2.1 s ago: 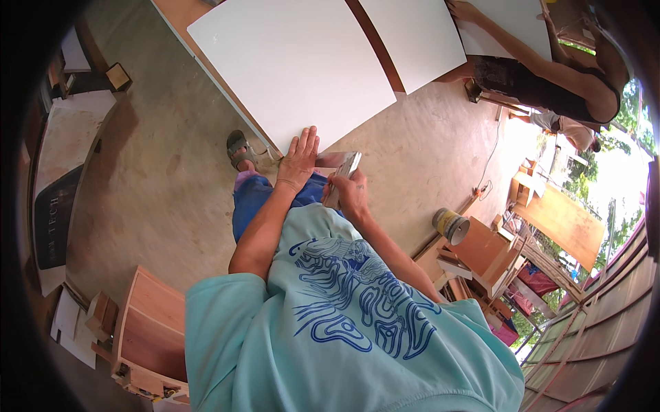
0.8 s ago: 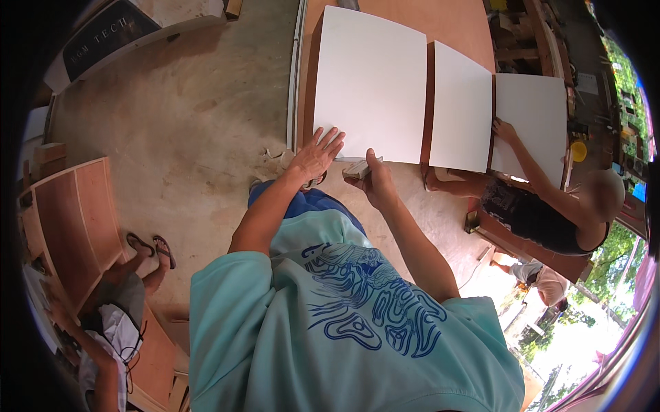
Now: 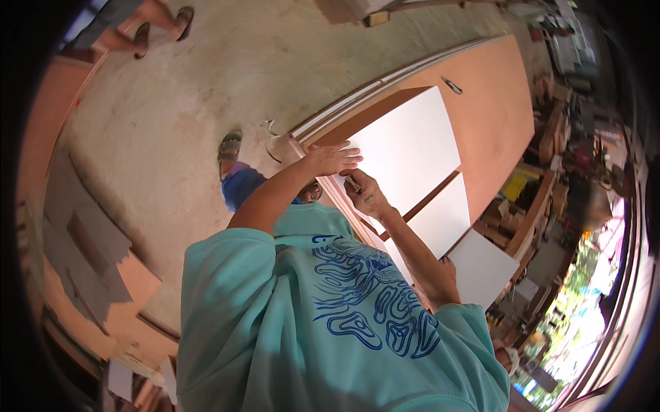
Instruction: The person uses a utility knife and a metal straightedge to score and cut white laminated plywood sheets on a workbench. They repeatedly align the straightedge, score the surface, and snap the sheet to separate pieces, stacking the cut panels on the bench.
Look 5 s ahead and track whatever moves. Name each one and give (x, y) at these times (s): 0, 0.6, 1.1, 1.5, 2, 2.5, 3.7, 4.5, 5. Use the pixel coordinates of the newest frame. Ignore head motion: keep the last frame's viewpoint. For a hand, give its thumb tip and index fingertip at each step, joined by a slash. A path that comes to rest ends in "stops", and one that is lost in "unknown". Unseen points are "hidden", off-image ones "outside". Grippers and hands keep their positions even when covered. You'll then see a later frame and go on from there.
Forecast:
metal try square: (352, 182) (370, 191) (368, 190) (362, 188) (366, 190) (361, 187) (367, 197) (370, 203) (370, 206)
left hand: (344, 170)/(359, 163) (342, 160)/(335, 154) (344, 165)/(335, 163) (339, 158)/(324, 152) (341, 164)/(333, 159) (342, 160)/(333, 157) (352, 165)/(344, 173) (357, 169)/(348, 177) (356, 170)/(347, 179)
right hand: (349, 186)/(345, 177) (370, 187)/(370, 182) (372, 189)/(371, 184) (366, 182)/(366, 179) (369, 188)/(369, 185) (365, 186)/(365, 183) (372, 200)/(372, 197) (380, 208)/(380, 204) (380, 211)/(379, 208)

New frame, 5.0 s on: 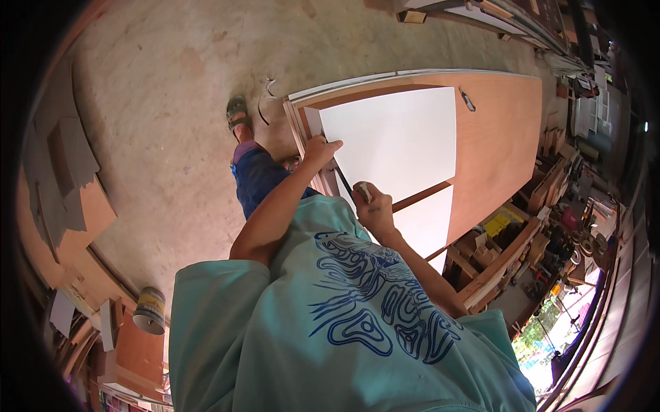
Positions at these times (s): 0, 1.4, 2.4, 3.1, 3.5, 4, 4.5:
metal try square: (346, 185) (349, 202) (351, 210) (351, 217) (350, 222) (349, 223) (352, 230)
left hand: (343, 143)/(330, 151) (340, 153)/(331, 163) (342, 159)/(334, 165) (345, 171)/(336, 181) (343, 174)/(333, 186) (341, 171)/(333, 183) (334, 173)/(330, 180)
right hand: (356, 193)/(357, 189) (357, 212)/(358, 204) (359, 219)/(359, 211) (358, 229)/(360, 220) (358, 235)/(361, 226) (355, 232)/(357, 224) (363, 232)/(366, 227)

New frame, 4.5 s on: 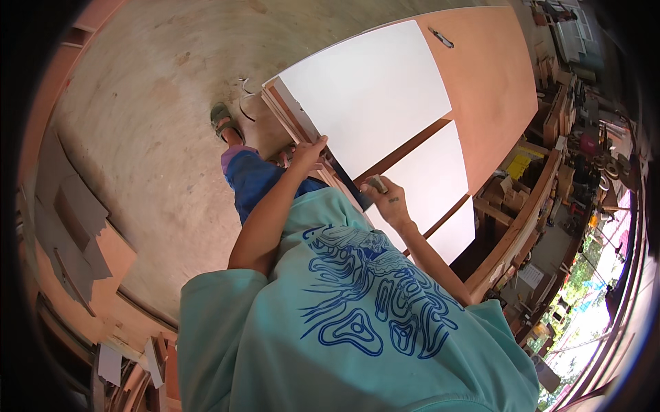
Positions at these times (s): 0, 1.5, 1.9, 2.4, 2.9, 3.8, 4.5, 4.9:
metal try square: (355, 192) (331, 129) (327, 123) (327, 111) (331, 112) (320, 96) (313, 90) (307, 89)
left hand: (322, 140)/(322, 150) (357, 149)/(334, 145) (359, 149)/(342, 142) (345, 138)/(328, 133) (350, 139)/(330, 134) (338, 126)/(321, 125) (332, 120)/(315, 118) (336, 120)/(319, 119)
right hand: (363, 186)/(366, 182) (326, 141)/(341, 137) (332, 130)/(336, 125) (330, 119)/(335, 117) (333, 119)/(339, 116) (321, 101)/(327, 100) (313, 95)/(319, 93) (307, 93)/(309, 92)

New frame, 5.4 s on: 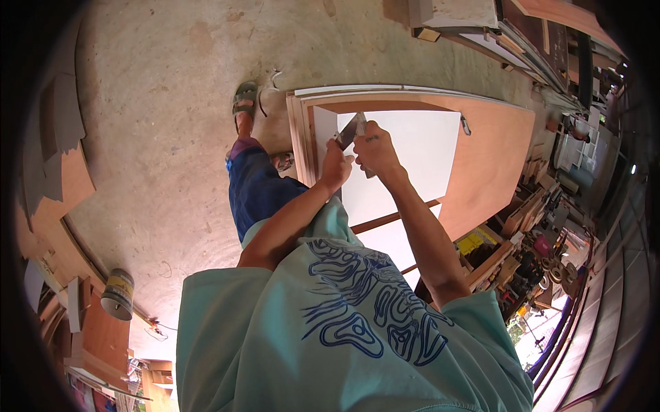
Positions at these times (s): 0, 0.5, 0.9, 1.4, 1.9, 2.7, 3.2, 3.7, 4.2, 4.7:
metal try square: (354, 126) (347, 118) (339, 108) (353, 135) (380, 59) (395, 207) (347, 148) (349, 129) (351, 128) (364, 155)
left hand: (354, 155)/(339, 145) (354, 154)/(337, 143) (354, 150)/(337, 136) (355, 169)/(339, 157) (349, 147)/(330, 132) (336, 130)/(325, 112) (353, 177)/(330, 160) (360, 160)/(339, 152) (357, 166)/(336, 151) (358, 179)/(338, 167)
right hand: (357, 138)/(362, 137) (352, 124)/(352, 123) (344, 114)/(345, 113) (353, 144)/(357, 142) (388, 74)/(386, 77) (400, 223)/(399, 218) (356, 162)/(360, 160) (354, 140)/(356, 138) (352, 130)/(353, 131) (362, 160)/(365, 162)

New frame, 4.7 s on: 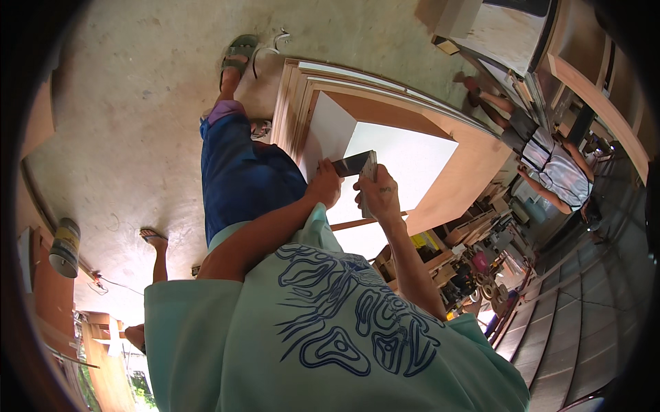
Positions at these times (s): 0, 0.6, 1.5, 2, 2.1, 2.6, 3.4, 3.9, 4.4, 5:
metal try square: (360, 163) (358, 144) (354, 142) (349, 133) (354, 133) (462, 184) (432, 232) (329, 214) (357, 182) (355, 160)
left hand: (343, 181)/(325, 161) (344, 183)/(329, 156) (342, 174)/(325, 160) (341, 174)/(336, 174) (342, 173)/(333, 171) (355, 124)/(342, 103) (348, 152)/(360, 126) (327, 123)/(333, 136) (338, 77)/(348, 90) (350, 108)/(338, 103)
right hand: (363, 176)/(364, 177) (365, 154)/(365, 157) (363, 151)/(362, 154) (358, 140)/(358, 141) (363, 139)/(363, 138) (462, 209)/(459, 204) (421, 250)/(423, 243) (356, 256)/(355, 243) (407, 211)/(417, 173) (380, 161)/(389, 150)

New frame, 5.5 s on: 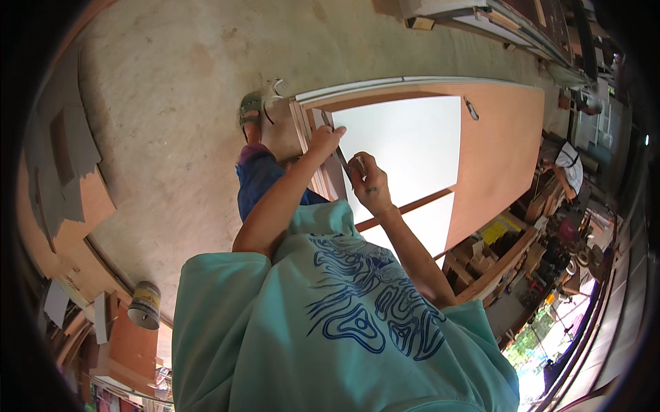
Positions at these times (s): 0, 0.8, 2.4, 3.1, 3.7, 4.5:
metal try square: (344, 165) (351, 211) (338, 238) (282, 246) (243, 251) (215, 256)
left hand: (344, 130)/(335, 142) (350, 172)/(338, 186) (324, 112)/(328, 97) (327, 125)/(330, 108) (327, 122)/(334, 101) (322, 91)/(321, 78)
right hand: (357, 168)/(356, 157) (364, 221)/(364, 212) (340, 250)/(346, 244) (226, 271)/(228, 271) (256, 260)/(257, 261) (225, 266)/(225, 266)

